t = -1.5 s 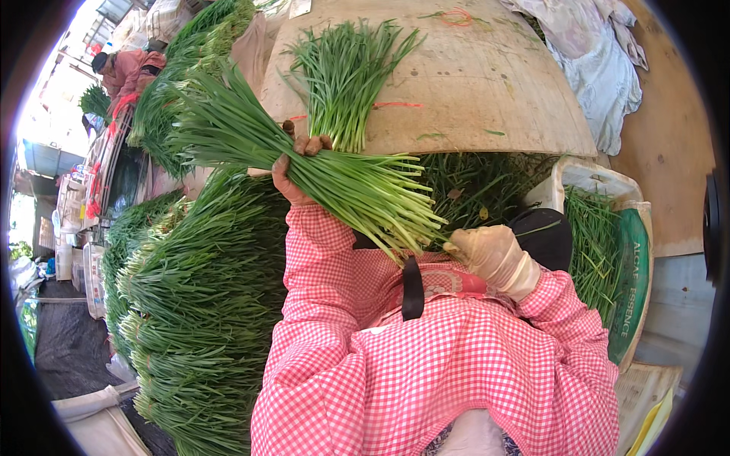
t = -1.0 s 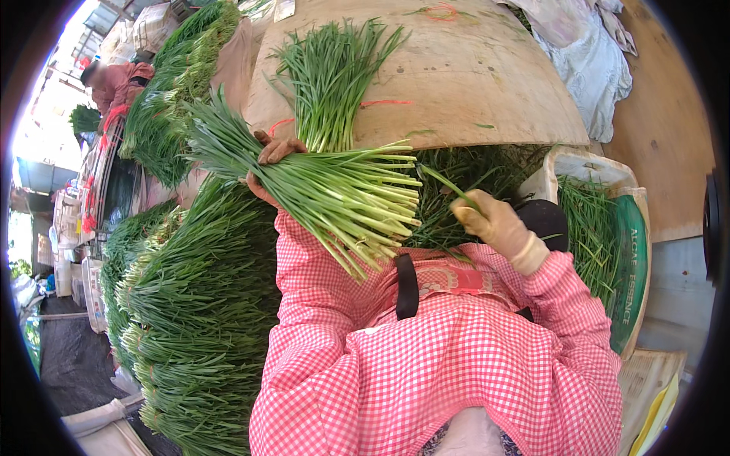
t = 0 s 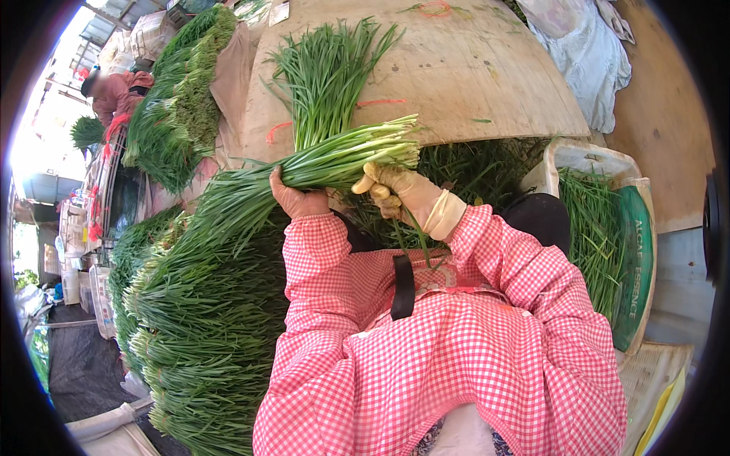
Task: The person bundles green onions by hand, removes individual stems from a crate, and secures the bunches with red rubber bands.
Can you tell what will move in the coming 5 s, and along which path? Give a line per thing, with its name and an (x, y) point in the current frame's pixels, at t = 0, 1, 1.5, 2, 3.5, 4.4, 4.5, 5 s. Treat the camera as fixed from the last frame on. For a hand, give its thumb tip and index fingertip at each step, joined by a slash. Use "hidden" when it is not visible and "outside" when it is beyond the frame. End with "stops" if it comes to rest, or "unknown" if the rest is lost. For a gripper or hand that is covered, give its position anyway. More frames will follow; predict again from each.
large bunch of green onions: (301, 171) (290, 177) (297, 174) (302, 174) (308, 170) (320, 171) (321, 170) (312, 169)
left hand: (276, 167)/(286, 156) (269, 175)/(279, 163) (277, 171)/(286, 161) (280, 168)/(291, 158) (282, 160)/(293, 153) (302, 157)/(312, 153) (307, 158)/(315, 151) (310, 160)/(316, 155)
right hand: (374, 166)/(361, 190) (426, 141)/(415, 147) (403, 159)/(395, 175) (407, 149)/(409, 147) (429, 179)/(405, 184) (466, 189)/(458, 151) (449, 194)/(427, 168) (437, 239)/(438, 236)

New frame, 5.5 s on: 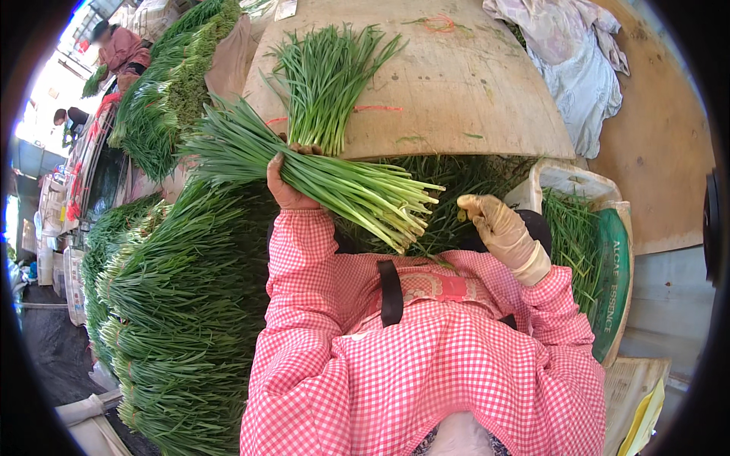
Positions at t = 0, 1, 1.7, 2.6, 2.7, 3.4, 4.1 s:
left hand: (275, 155)/(293, 148) (287, 150)/(300, 149) (284, 153)/(295, 149) (277, 164)/(287, 156) (277, 165)/(288, 156) (271, 170)/(285, 156) (277, 169)/(290, 156)
right hand: (476, 215)/(468, 203) (452, 271)/(450, 266) (411, 207)/(404, 210) (392, 194)/(396, 192) (403, 192)/(405, 187) (401, 186)/(402, 189) (395, 182)/(396, 167)

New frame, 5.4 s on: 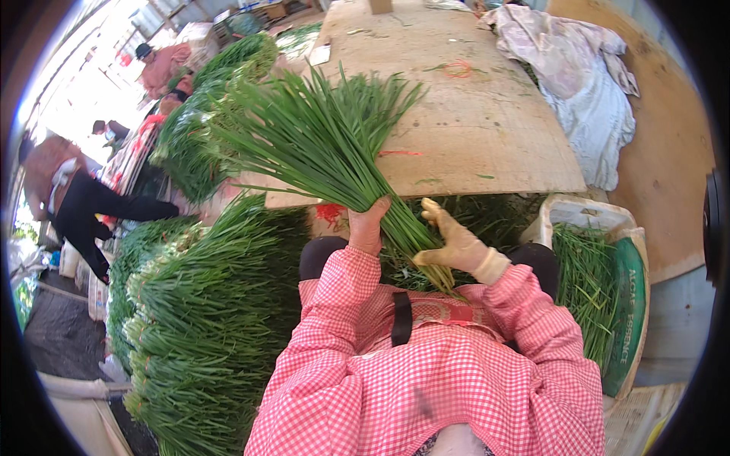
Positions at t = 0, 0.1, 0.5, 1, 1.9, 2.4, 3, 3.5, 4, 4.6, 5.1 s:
large bunch of green onions: (348, 177) (362, 173) (452, 156) (475, 184) (473, 198) (468, 193) (456, 200) (449, 201) (466, 191) (457, 181) (503, 177)
left hand: (387, 197)/(379, 185) (402, 197)/(395, 186) (453, 200)/(430, 164) (407, 204)/(405, 189) (329, 180)/(332, 180) (431, 228)/(451, 230) (444, 247)/(448, 242) (449, 255)/(460, 260) (454, 279)/(461, 261) (459, 255)/(461, 233) (451, 235)/(435, 185)
right hand: (417, 260)/(428, 200) (411, 256)/(423, 197) (440, 227)/(433, 198) (474, 201)/(455, 184) (484, 202)/(458, 197) (479, 187)/(461, 192) (469, 220)/(456, 224) (455, 232)/(463, 223) (529, 155)/(522, 159) (489, 261)/(495, 234) (455, 217)/(448, 203)

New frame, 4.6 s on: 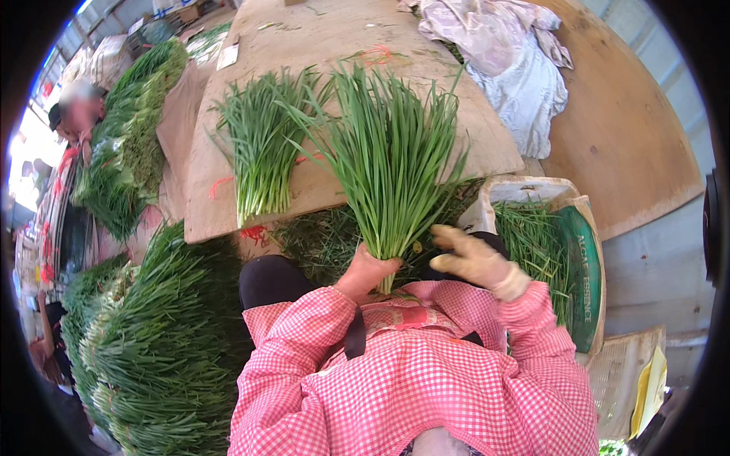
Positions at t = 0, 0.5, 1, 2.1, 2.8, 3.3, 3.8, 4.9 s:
large bunch of green onions: (390, 182) (436, 173) (448, 160) (278, 163) hidden hidden (273, 142) (273, 142)
left hand: (404, 260)/(401, 236) (391, 241)/(367, 191) (412, 260)/(391, 205) (283, 144)/(244, 121) unknown
right hand: (437, 263)/(439, 231) (396, 227)/(384, 210) (403, 230)/(401, 205) (290, 180)/(285, 159) (375, 284)/(365, 281) (379, 196)/(371, 188) (398, 220)/(394, 212) (413, 199)/(399, 208)

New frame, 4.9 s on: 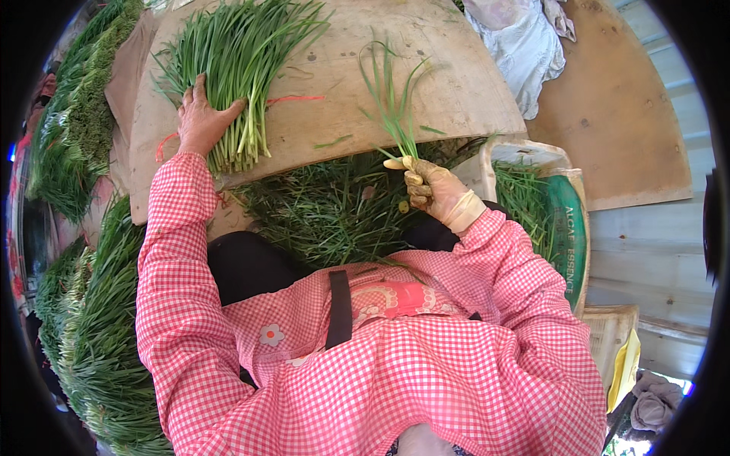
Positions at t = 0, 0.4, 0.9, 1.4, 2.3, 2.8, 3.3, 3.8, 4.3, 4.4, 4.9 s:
few loose green onion stalks: (397, 120) (411, 126) (410, 134) (393, 169) (418, 179) (294, 48) (267, 94) hidden hidden hidden hidden
left hand: (239, 102)/(197, 74) (311, 220)/(417, 151) unknown
right hand: (409, 158)/(389, 167) (413, 167)/(396, 172) (411, 171)/(393, 176) (411, 207)/(395, 222) (401, 198)/(388, 183) (281, 45)/(280, 56) (234, 70)/(244, 67) (270, 98)/(265, 80) (211, 133)/(208, 129) (209, 134)/(208, 130) (263, 105)/(261, 102)

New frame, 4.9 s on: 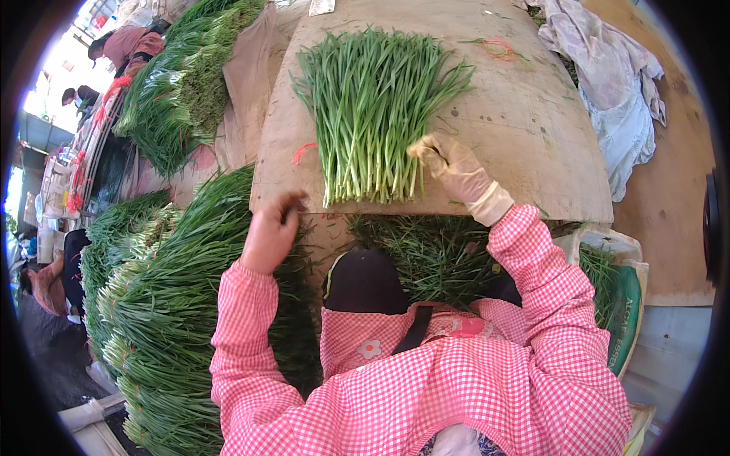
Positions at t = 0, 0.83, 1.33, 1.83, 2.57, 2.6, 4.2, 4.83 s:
large bunch of green onions: (371, 116) (389, 120) (459, 132) (545, 197) stops
trimmed bunch of green onions: hidden (370, 124) (363, 100) hidden hidden hidden hidden hidden
handful of untrimmed green onions: hidden hidden hidden (526, 334) (527, 315) (527, 315) (551, 325) (551, 326)
left hand: (299, 214)/(300, 197) (370, 168)/(328, 131) (332, 150)/(305, 122) (289, 128)/(261, 103) (499, 222)/(509, 187) (526, 236)/(538, 205) (564, 339)/(560, 339) (565, 341)/(559, 340)
right hand: (413, 152)/(407, 145) (364, 189)/(372, 180) (625, 274)/(625, 266) (531, 371)/(550, 374) (517, 352)/(520, 354) (521, 352)/(520, 356) (545, 375)/(547, 368) (521, 381)/(518, 385)

